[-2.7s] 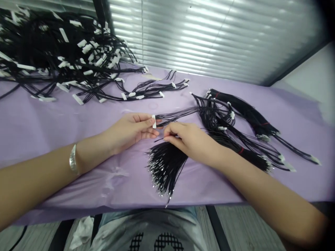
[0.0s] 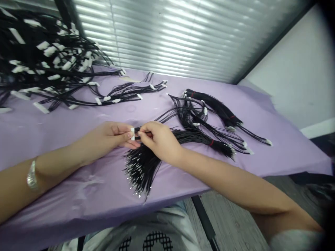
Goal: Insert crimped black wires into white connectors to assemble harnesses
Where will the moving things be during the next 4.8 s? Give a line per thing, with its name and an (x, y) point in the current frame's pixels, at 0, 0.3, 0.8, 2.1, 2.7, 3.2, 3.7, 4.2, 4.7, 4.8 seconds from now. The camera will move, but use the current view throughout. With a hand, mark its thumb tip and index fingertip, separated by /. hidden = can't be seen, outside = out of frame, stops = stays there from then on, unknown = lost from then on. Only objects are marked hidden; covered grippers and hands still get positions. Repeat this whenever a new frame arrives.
black wire harness with white connector: (133, 134) (132, 125) (130, 128) (132, 131) (132, 131) (132, 131) (132, 132) (133, 133) stops
crimped black wire: (139, 132) (144, 127) hidden hidden hidden hidden hidden hidden hidden hidden
crimped black wire: hidden hidden (139, 144) (146, 131) (146, 131) (145, 132) (145, 131) (145, 134) (140, 135) (140, 136)
left hand: (138, 136)/(139, 141) (135, 129)/(134, 132) (133, 129)/(134, 129) (135, 132)/(135, 133) (135, 132)/(134, 131) (135, 132)/(136, 131) (136, 133)/(137, 132) (136, 135)/(138, 133) (137, 136)/(142, 134) (138, 137)/(142, 135)
right hand: (140, 133)/(140, 138) (142, 133)/(141, 133) (141, 145)/(140, 145) (149, 133)/(151, 139) (149, 133)/(150, 139) (149, 133)/(150, 139) (149, 133)/(150, 139) (148, 135)/(149, 141) (143, 136)/(144, 142) (143, 136)/(144, 142)

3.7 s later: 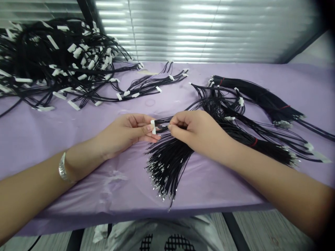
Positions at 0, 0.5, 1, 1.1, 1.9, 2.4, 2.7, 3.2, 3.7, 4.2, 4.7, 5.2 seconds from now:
crimped black wire: (168, 127) (168, 130) (162, 130) (162, 131) (161, 131) (159, 133) (159, 132) (159, 130) (164, 127) (160, 129) hidden hidden
left hand: (158, 128)/(159, 127) (158, 131)/(160, 129) (159, 132)/(164, 130) (160, 133)/(164, 131) (157, 129)/(161, 128) (160, 131)/(164, 130) (160, 133)/(163, 131) (154, 127)/(158, 127) (156, 128)/(160, 126) (157, 128)/(160, 128) (155, 121)/(158, 122) (154, 124)/(157, 117)
right hand: (172, 129)/(174, 136) (170, 131)/(172, 138) (165, 132)/(166, 138) (165, 132)/(166, 138) (165, 131)/(167, 134) (161, 132)/(163, 136) (160, 131)/(162, 133) (164, 132)/(164, 134) (168, 127)/(167, 129) (164, 129)/(163, 132) (172, 124)/(166, 121) (168, 129)/(164, 123)

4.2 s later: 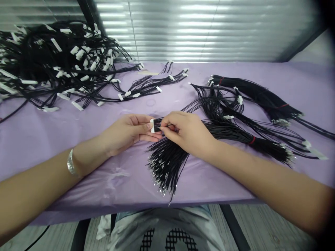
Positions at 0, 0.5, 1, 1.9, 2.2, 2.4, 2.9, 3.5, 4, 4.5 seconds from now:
black wire harness with white connector: (152, 126) (152, 123) (150, 122) (151, 125) (153, 129) (153, 129) (154, 129) (154, 130) (155, 134) (154, 134)
crimped black wire: hidden hidden hidden (160, 136) (160, 134) (168, 126) (169, 127) (167, 129) (164, 133) (162, 134)
left hand: (157, 127)/(160, 126) (155, 120)/(157, 121) (154, 123)/(157, 116) (156, 127)/(156, 120) (159, 131)/(161, 126) (160, 131)/(162, 126) (159, 131)/(163, 126) (159, 133)/(163, 127) (161, 136)/(165, 131) (161, 136)/(164, 132)
right hand: (164, 128)/(163, 130) (171, 123)/(166, 120) (168, 127)/(163, 122) (165, 136)/(161, 139) (166, 135)/(164, 139) (173, 128)/(174, 134) (174, 129)/(176, 136) (172, 132)/(171, 138) (167, 133)/(168, 139) (164, 135)/(165, 140)

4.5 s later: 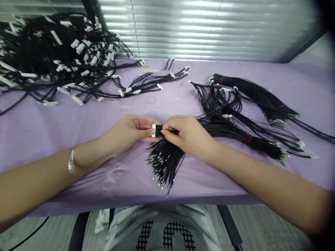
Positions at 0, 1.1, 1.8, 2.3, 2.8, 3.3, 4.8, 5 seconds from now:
black wire harness with white connector: (154, 130) (151, 122) (150, 123) (153, 126) stops
small bunch of crimped black wires: hidden (163, 145) (160, 129) (169, 128) stops
left hand: (160, 133)/(164, 129) (154, 123)/(157, 119) (156, 125)/(160, 119) (158, 127)/(163, 122) (159, 128)/(162, 123) (159, 128)/(162, 122) (160, 129)/(164, 126) (160, 130)/(164, 126)
right hand: (164, 132)/(164, 137) (168, 142)/(163, 142) (165, 131)/(165, 134) (175, 131)/(176, 137) (173, 132)/(174, 138) (173, 129)/(172, 136) (174, 131)/(174, 137) (175, 131)/(175, 137)

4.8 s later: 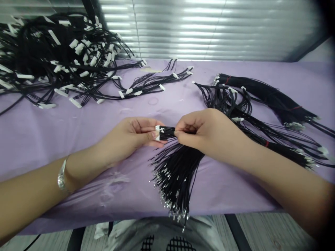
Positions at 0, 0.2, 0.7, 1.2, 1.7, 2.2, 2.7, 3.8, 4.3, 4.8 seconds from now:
black wire harness with white connector: (158, 132) (157, 132) (156, 130) (157, 132) (157, 132) (157, 135) (157, 136) (151, 124) (151, 125) (153, 126)
small bunch of crimped black wires: (174, 132) (174, 131) (169, 135) (173, 131) (172, 133) (169, 133) (164, 135) (168, 127) (171, 126) (172, 128)
left hand: (164, 134)/(169, 130) (164, 134)/(169, 130) (164, 134)/(168, 128) (164, 134)/(169, 130) (165, 134)/(169, 131) (165, 136)/(171, 134) (166, 139)/(174, 132) (156, 125)/(161, 120) (158, 126)/(163, 120) (159, 127)/(163, 121)
right hand: (181, 135)/(181, 142) (181, 135)/(182, 142) (177, 136)/(171, 142) (180, 134)/(181, 141) (178, 136)/(178, 142) (177, 135)/(176, 142) (167, 135)/(172, 143) (175, 132)/(173, 136) (177, 128)/(177, 134) (178, 131)/(178, 136)

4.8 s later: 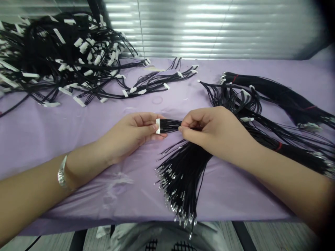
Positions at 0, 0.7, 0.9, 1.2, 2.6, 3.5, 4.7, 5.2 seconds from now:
bunch of loose black harnesses with white connectors: (243, 106) (243, 106) (243, 106) (243, 106) (243, 106) (243, 106) (243, 106) (257, 93)
small bunch of crimped black wires: (178, 128) (173, 129) (173, 129) (168, 130) (175, 133) (170, 135) hidden hidden
left hand: (165, 127)/(169, 121) (162, 127)/(166, 121) (162, 128)/(166, 121) (165, 127)/(168, 123) (165, 134)/(171, 127) (169, 134)/(173, 125) (177, 186)/(193, 162) (178, 180)/(187, 152)
right hand: (185, 132)/(185, 137) (178, 130)/(176, 135) (178, 130)/(176, 135) (172, 132)/(171, 137) (180, 135)/(180, 140) (176, 136)/(174, 139) unknown

